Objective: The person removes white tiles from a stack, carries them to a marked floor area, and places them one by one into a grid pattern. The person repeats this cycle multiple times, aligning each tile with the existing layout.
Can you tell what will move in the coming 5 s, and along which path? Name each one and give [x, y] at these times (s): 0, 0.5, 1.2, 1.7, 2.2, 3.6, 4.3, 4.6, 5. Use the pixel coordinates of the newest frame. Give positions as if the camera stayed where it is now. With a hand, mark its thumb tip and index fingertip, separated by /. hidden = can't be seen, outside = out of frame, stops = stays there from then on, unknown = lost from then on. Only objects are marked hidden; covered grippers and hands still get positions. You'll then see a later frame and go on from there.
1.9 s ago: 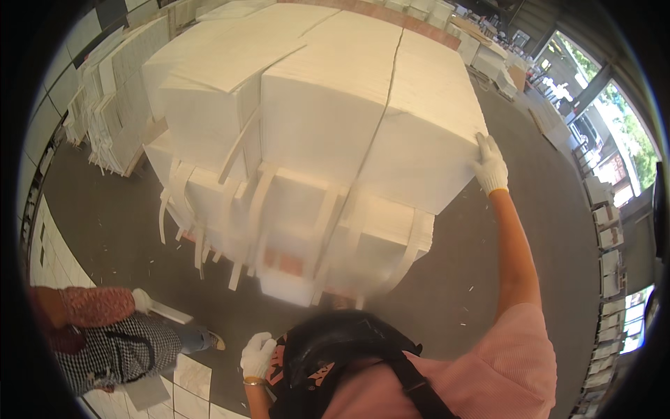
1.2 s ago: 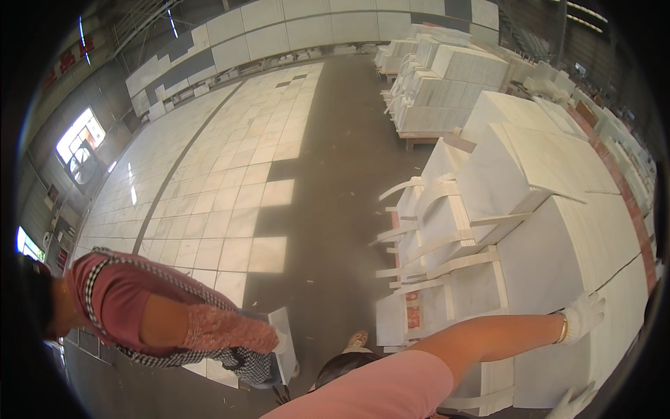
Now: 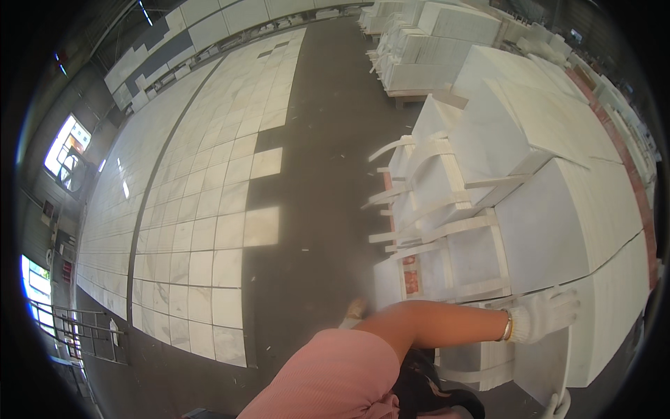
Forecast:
bunch of plain white tiles: [540, 361] [503, 361] [550, 349] [535, 358] [557, 357] [548, 393] [543, 398] [538, 401] [541, 403]
left hand: [552, 324]/[569, 315] [509, 338]/[534, 330] [560, 320]/[584, 311] [536, 338]/[564, 327] [559, 331]/[586, 321] [551, 378]/[576, 358] [539, 380]/[569, 365] [534, 385]/[555, 369] [543, 399]/[551, 375]
right hand: [557, 395]/[563, 392] [518, 411]/[527, 408] [562, 379]/[586, 370] [549, 401]/[558, 401] [569, 386]/[590, 383] [580, 404]/[583, 399] unknown

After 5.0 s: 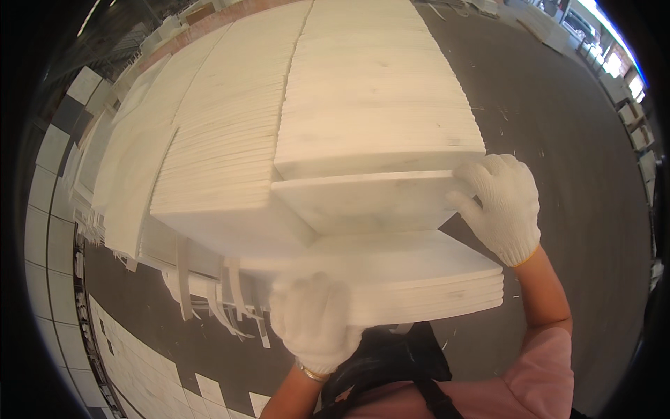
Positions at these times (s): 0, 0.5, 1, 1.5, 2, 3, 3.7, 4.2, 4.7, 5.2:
white marble tile with dark grey veins: [372, 202] [358, 225] [575, 247] [591, 338] [488, 301] [288, 401] outside [242, 418] [207, 418] [178, 407]
bunch of plain white tiles: [396, 283] [384, 298] [395, 290] [393, 241] [357, 257] stops
left hand: [371, 304]/[338, 286] [352, 300]/[341, 277] [369, 280]/[341, 257] [357, 196]/[337, 161] [393, 307]/[399, 282] outside outside outside outside outside
right hand: [463, 194]/[467, 180] [424, 223]/[433, 216] [619, 254]/[616, 227] [621, 333]/[627, 299] [551, 352]/[554, 305] [287, 383]/[275, 365] outside [220, 417]/[224, 413] [188, 407]/[192, 403] [164, 399]/[165, 393]

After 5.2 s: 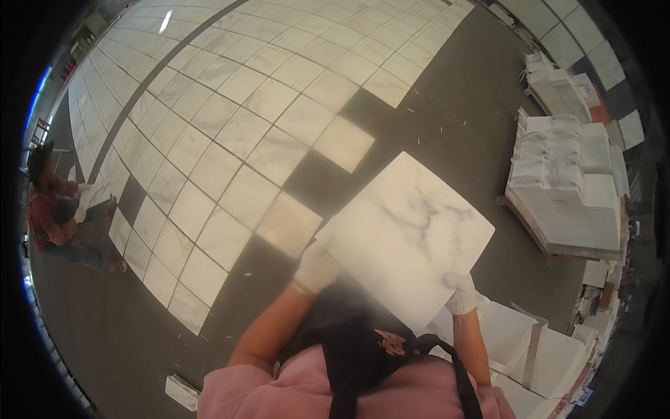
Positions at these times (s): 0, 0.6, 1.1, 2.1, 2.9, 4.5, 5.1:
white marble tile with dark grey veins: [406, 239] [440, 181] [447, 180] [317, 244] [289, 326] [229, 339] [238, 308]
left hand: [327, 235]/[345, 226] [382, 206]/[380, 192] [418, 196]/[417, 191] [332, 284]/[319, 266] [292, 360]/[286, 352] [224, 350]/[230, 350] [230, 322]/[236, 321]
right hand: [445, 277]/[443, 252] [473, 205]/[463, 199] [472, 203]/[462, 198] [388, 154]/[362, 164] [293, 271]/[301, 269] [256, 317]/[262, 317] [258, 288]/[264, 287]

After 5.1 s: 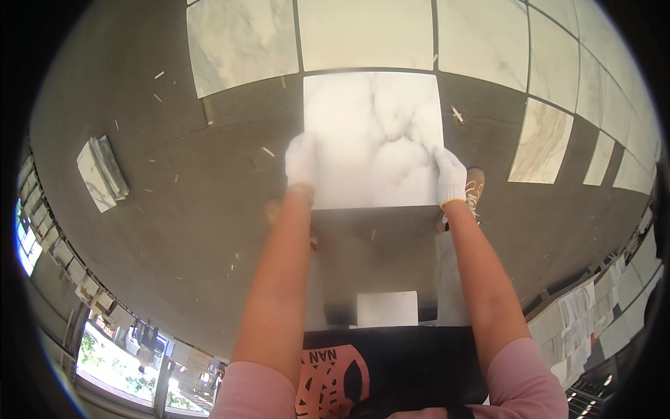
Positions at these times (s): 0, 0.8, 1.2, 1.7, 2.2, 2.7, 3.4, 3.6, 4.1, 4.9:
white marble tile with dark grey veins: [373, 138] [370, 127] stops
left hand: [307, 134]/[311, 136] [318, 131]/[310, 136] [316, 129]/[308, 135] [319, 142]/[307, 142] [322, 142]/[310, 142] [324, 146]/[310, 146] [317, 221]/[299, 205] [265, 295]/[251, 284] [267, 375]/[260, 358] [144, 317]/[136, 325]
right hand: [438, 149]/[434, 149] [424, 144]/[428, 149] [422, 142]/[427, 151] [424, 144]/[429, 152] [417, 150]/[430, 151] [418, 152]/[431, 151] [415, 223]/[425, 205] [402, 280]/[399, 266] [486, 338]/[475, 314] [426, 374]/[422, 362]

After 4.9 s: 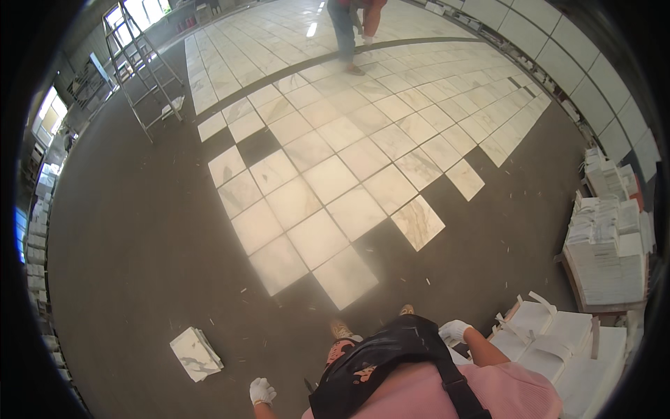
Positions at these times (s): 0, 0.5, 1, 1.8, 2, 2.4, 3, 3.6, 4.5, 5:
left hand: [266, 379]/[261, 383] [301, 364]/[300, 369] [331, 364]/[329, 360] [315, 355]/[315, 358] [319, 351]/[319, 356] [316, 352]/[316, 357] [328, 355]/[322, 359] [338, 359]/[327, 353] stops
right hand: [440, 335]/[437, 335] [450, 343]/[447, 341] [475, 336]/[477, 336] [468, 359]/[471, 359] [464, 356]/[465, 355] [463, 344]/[464, 346] [461, 348]/[460, 348] [463, 323]/[460, 326] [463, 338]/[459, 340] [463, 344]/[461, 339]

